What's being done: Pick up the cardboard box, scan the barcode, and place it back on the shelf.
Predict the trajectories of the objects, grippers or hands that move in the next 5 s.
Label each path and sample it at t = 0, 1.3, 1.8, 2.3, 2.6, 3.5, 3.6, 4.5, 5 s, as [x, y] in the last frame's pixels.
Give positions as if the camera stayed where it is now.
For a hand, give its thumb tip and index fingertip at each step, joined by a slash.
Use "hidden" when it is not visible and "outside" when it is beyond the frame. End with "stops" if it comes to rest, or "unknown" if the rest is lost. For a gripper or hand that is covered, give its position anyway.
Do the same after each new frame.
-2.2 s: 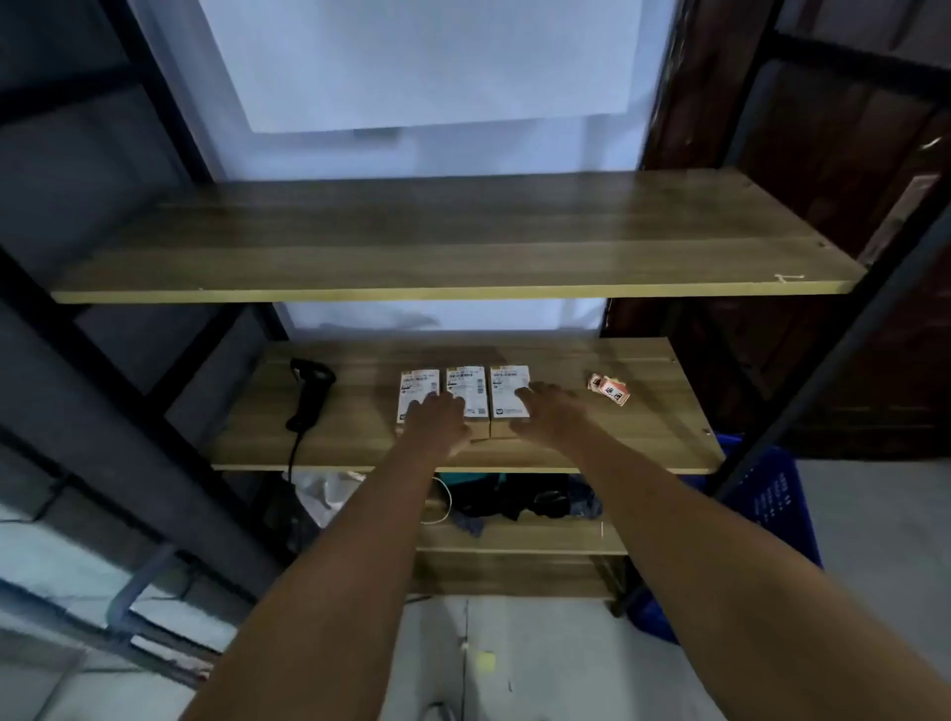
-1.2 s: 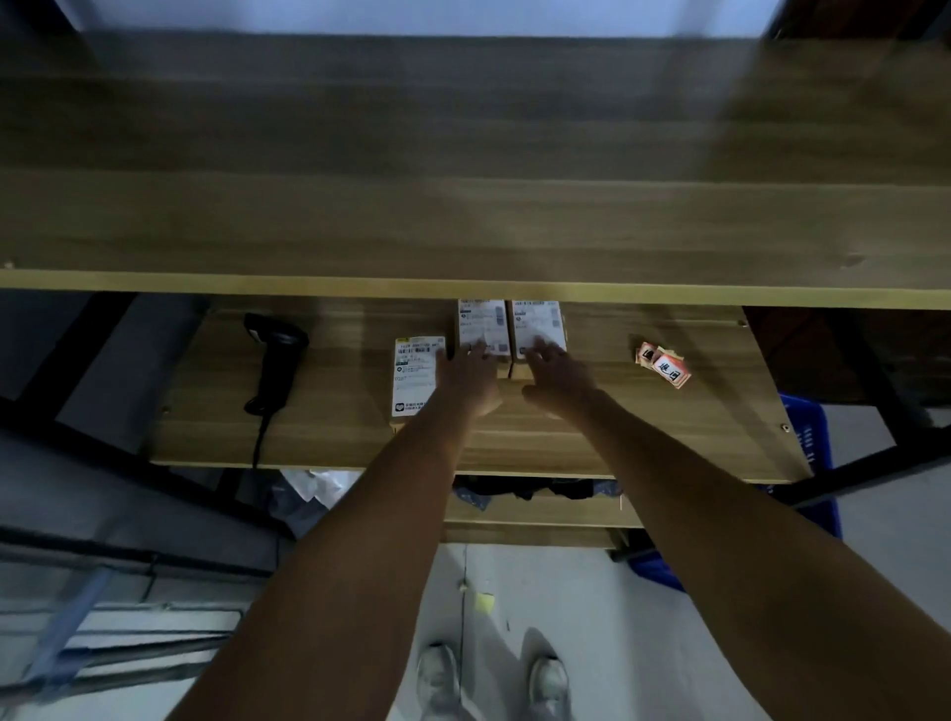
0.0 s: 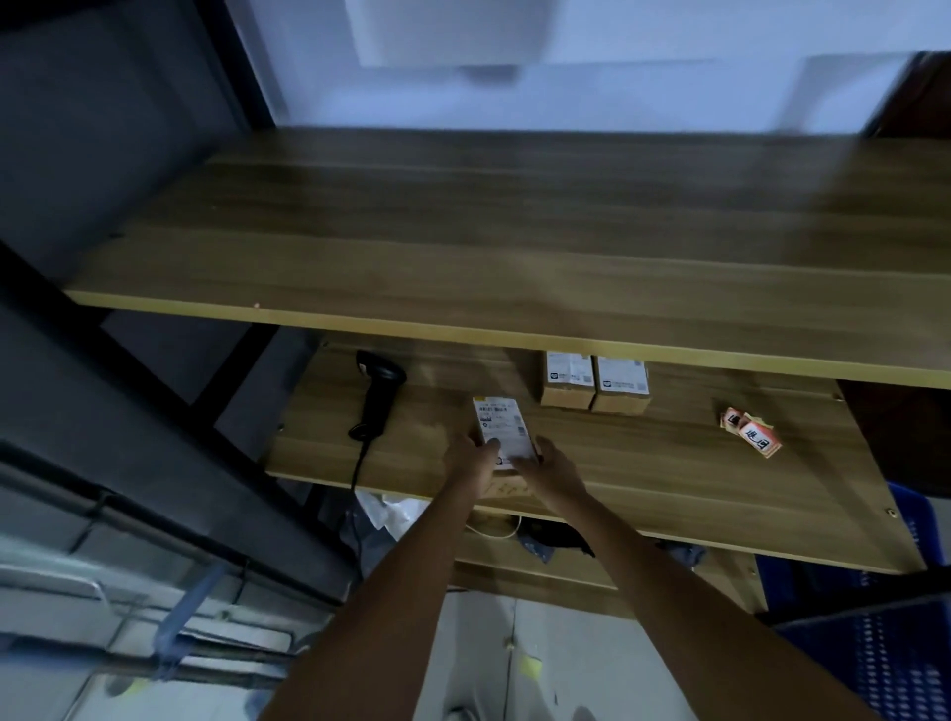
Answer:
small cardboard box with white label: [504, 436] [308, 459] [378, 444] [467, 463] [463, 475] [456, 471] [452, 469] [317, 481] [333, 482]
black handheld barcode scanner: [377, 392] [371, 401] [455, 459] [490, 501] [478, 513] [469, 509] [466, 505] [378, 395] [383, 397]
left hand: [499, 442]/[485, 443] [306, 465]/[307, 462] [377, 450]/[376, 448] [470, 493]/[473, 476] [467, 510]/[468, 491] [461, 498]/[461, 482] [459, 495]/[461, 480] [324, 496]/[318, 489] [337, 498]/[332, 489]
right hand: [512, 456]/[520, 443] [365, 413]/[372, 410] [435, 475]/[443, 466] [467, 531]/[475, 533] [455, 546]/[467, 550] [446, 543]/[453, 543] [443, 538]/[452, 534] [373, 404]/[387, 395] [390, 404]/[394, 404]

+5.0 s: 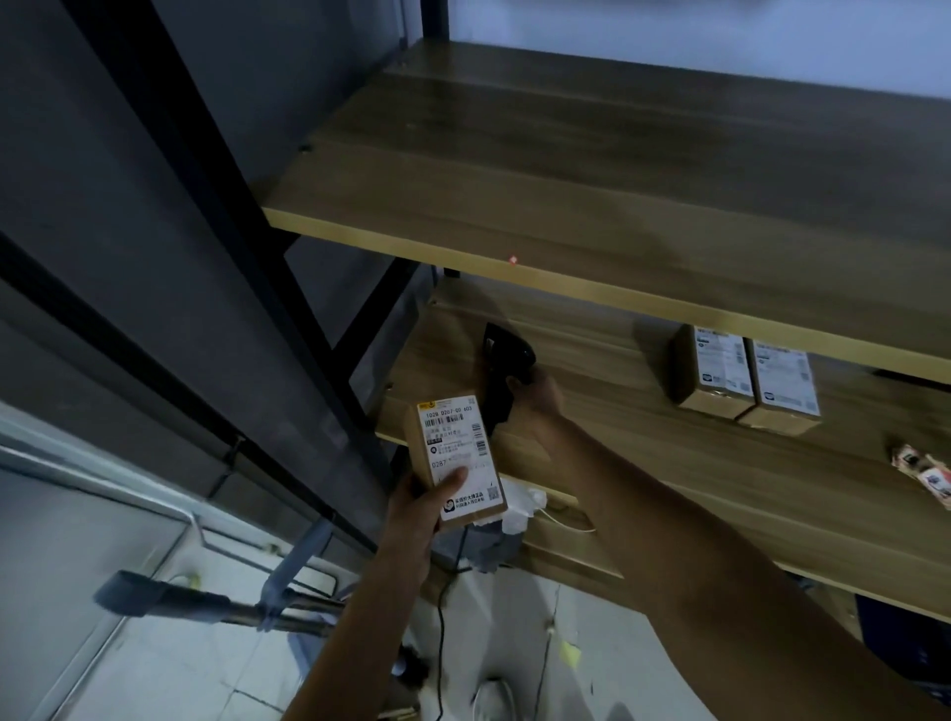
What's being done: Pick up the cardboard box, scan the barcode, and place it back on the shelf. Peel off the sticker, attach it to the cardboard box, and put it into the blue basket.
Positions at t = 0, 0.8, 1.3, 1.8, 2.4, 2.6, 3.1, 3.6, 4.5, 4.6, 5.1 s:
small cardboard box with white label: [459, 459] [790, 506] [847, 519] [835, 513] [826, 506] [824, 504] [820, 504] [908, 520] stops
red and white sticker: [933, 479] [933, 479] [933, 479] [933, 479] [939, 479] [934, 479] [941, 478] outside [908, 543] [904, 537] [924, 533]
left hand: [469, 480]/[455, 466] [764, 501]/[742, 501] [804, 505]/[775, 522] [792, 504]/[756, 510] [784, 498]/[763, 509] [785, 498]/[752, 506] [785, 496]/[744, 504] [866, 497]/[837, 481] [910, 531]/[890, 521] [908, 534]/[866, 509] outside/[928, 544]
right hand: [514, 381]/[514, 381] [780, 510]/[774, 505] [830, 514]/[813, 511] [819, 509]/[805, 503] [946, 496]/outside outside outside outside [946, 569]/[943, 569] [941, 564]/[932, 562] [933, 556]/[928, 550]

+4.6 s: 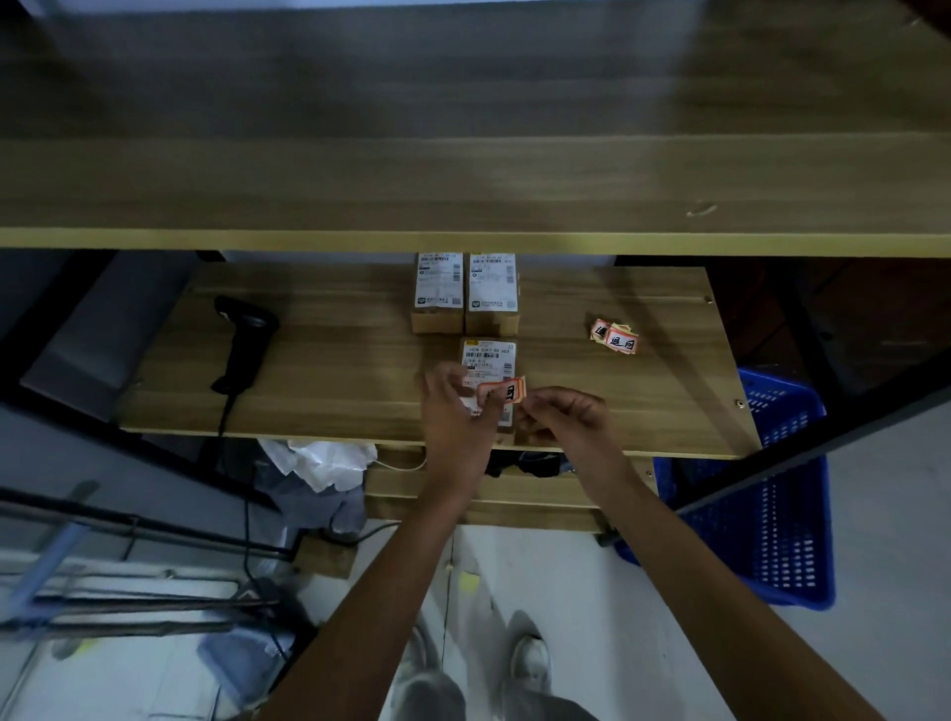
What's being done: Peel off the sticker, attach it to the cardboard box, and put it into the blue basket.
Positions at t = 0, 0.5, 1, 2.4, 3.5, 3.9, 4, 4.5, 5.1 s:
small cardboard box with white label: [489, 375] [489, 375] [489, 375] [489, 375] [489, 375] [489, 375] [489, 375] [490, 391] [493, 412]
red and white sticker: [504, 391] [510, 383] [500, 391] [477, 401] [510, 400] [506, 397] [512, 396] [518, 360] [501, 371]
yellow sticker backing paper: hidden hidden [513, 395] [606, 343] [607, 399] stops
left hand: [499, 388]/[473, 376] [516, 388]/[508, 390] [487, 383]/[489, 384] [460, 401]/[461, 403] [504, 409]/[498, 409] [507, 420]/[505, 411] [517, 426]/[505, 400] [497, 423]/[489, 396] [495, 439]/[482, 404]
right hand: [527, 405]/[517, 405] [524, 400]/[516, 396] [529, 403]/[519, 400] [620, 352]/[618, 357] [562, 411]/[563, 426] [520, 412]/[517, 423] [524, 412]/[521, 420] [515, 348]/[522, 369] [506, 363]/[513, 374]

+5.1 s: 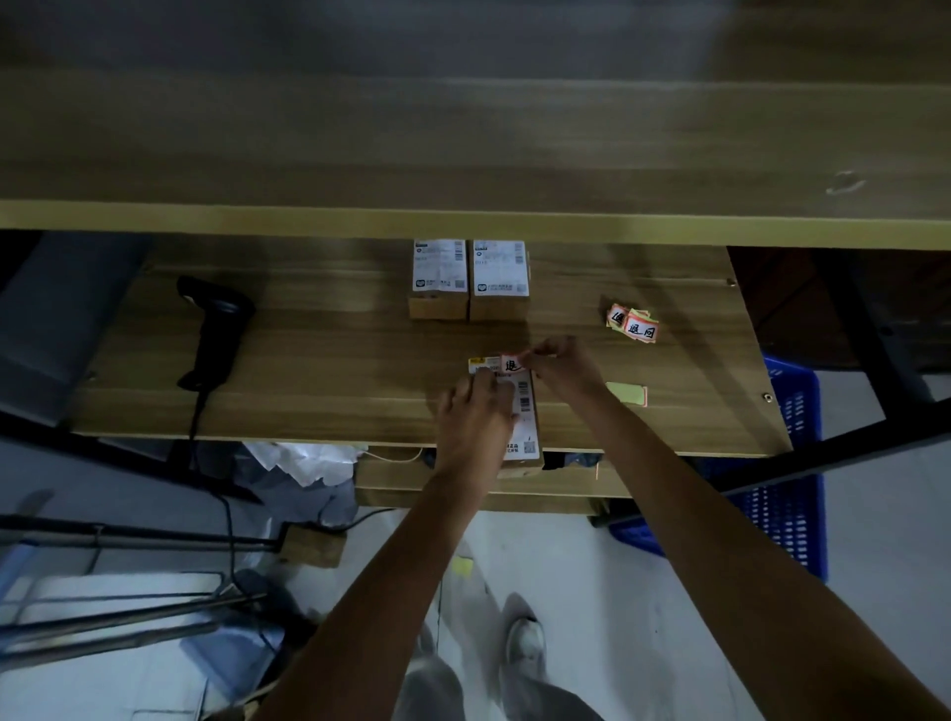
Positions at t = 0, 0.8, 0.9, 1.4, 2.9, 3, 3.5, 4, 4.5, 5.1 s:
left hand: [508, 441]/[493, 402] [510, 424]/[498, 371] [510, 423]/[497, 370] [514, 413]/[501, 362] [498, 363]/[459, 361] [497, 364]/[459, 363] [496, 362]/[460, 366] [494, 364]/[455, 364] [478, 366]/[457, 367] [488, 362]/[458, 366]
right hand: [519, 355]/[526, 367] [517, 356]/[523, 367] [517, 356]/[521, 366] [520, 358]/[540, 357] [512, 392]/[528, 360] [513, 390]/[522, 369] [523, 382]/[537, 372] [512, 388]/[530, 355] [512, 384]/[511, 387] [526, 358]/[526, 375]

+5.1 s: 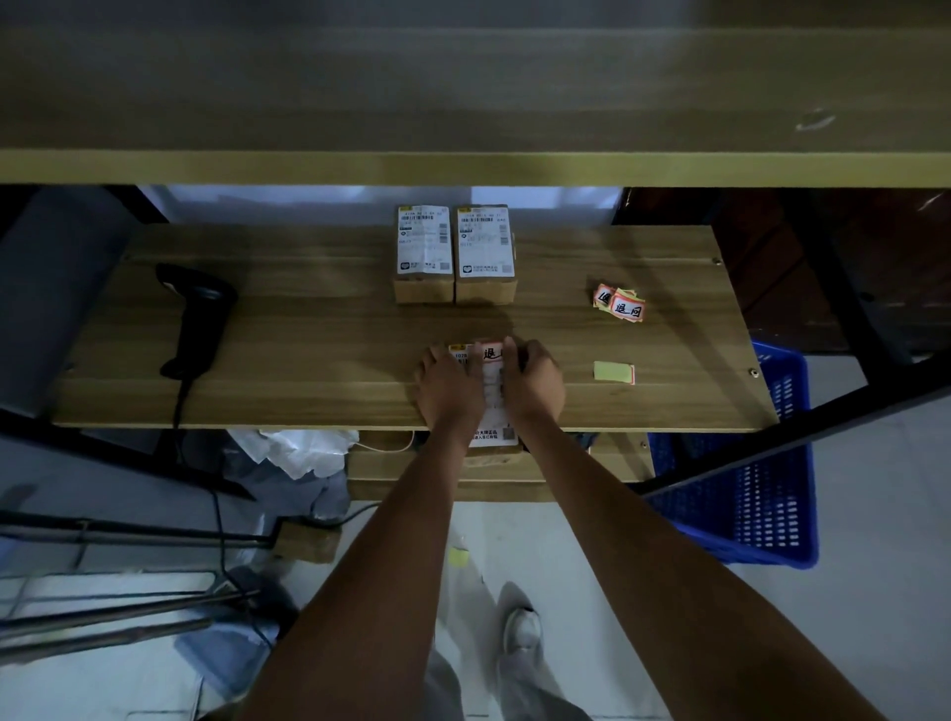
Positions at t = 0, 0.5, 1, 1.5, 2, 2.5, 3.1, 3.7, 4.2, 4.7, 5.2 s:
small cardboard box with white label: [486, 395] [487, 396] [486, 397] [487, 398] [487, 397] [488, 399] [487, 400] [582, 472] [801, 602] outside outside
red and white sticker: [493, 352] [493, 353] [496, 352] [492, 355] [494, 354] [498, 354] [495, 353] [613, 418] [821, 547] outside outside
left hand: [474, 343]/[444, 349] [478, 344]/[445, 346] [481, 343]/[446, 347] [472, 343]/[449, 351] [468, 346]/[443, 346] [478, 346]/[449, 349] [483, 414]/[473, 396] [572, 483]/[538, 425] [760, 601]/[738, 549] [924, 608]/[882, 562] [918, 543]/[888, 511]
right hand: [512, 337]/[512, 355] [507, 340]/[512, 360] [496, 342]/[511, 364] [502, 341]/[513, 362] [521, 344]/[519, 358] [500, 343]/[512, 360] [492, 399]/[492, 394] [601, 493]/[609, 466] [804, 611]/[803, 584] outside outside

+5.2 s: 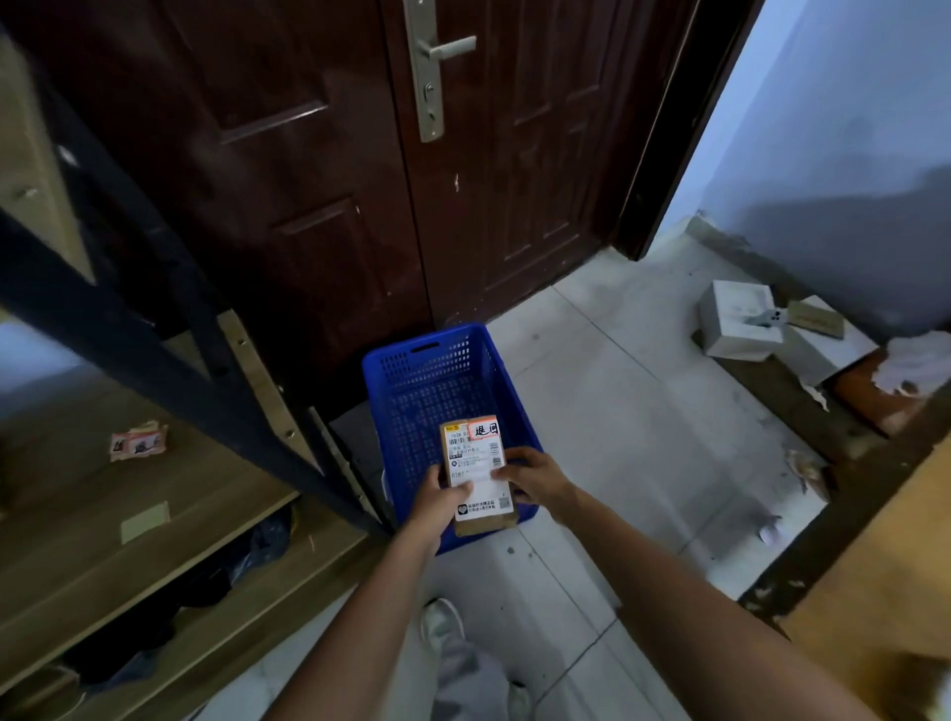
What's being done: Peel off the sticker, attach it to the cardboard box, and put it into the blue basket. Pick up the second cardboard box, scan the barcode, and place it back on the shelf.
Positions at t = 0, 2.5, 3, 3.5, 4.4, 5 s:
small cardboard box with white label: [477, 473] [433, 510] [433, 515] stops
red and white sticker: [483, 431] [427, 493] hidden hidden hidden hidden
left hand: [470, 489]/[458, 469] [431, 504]/[426, 503] unknown
right hand: [496, 475]/[500, 461] [433, 509]/[432, 502] unknown

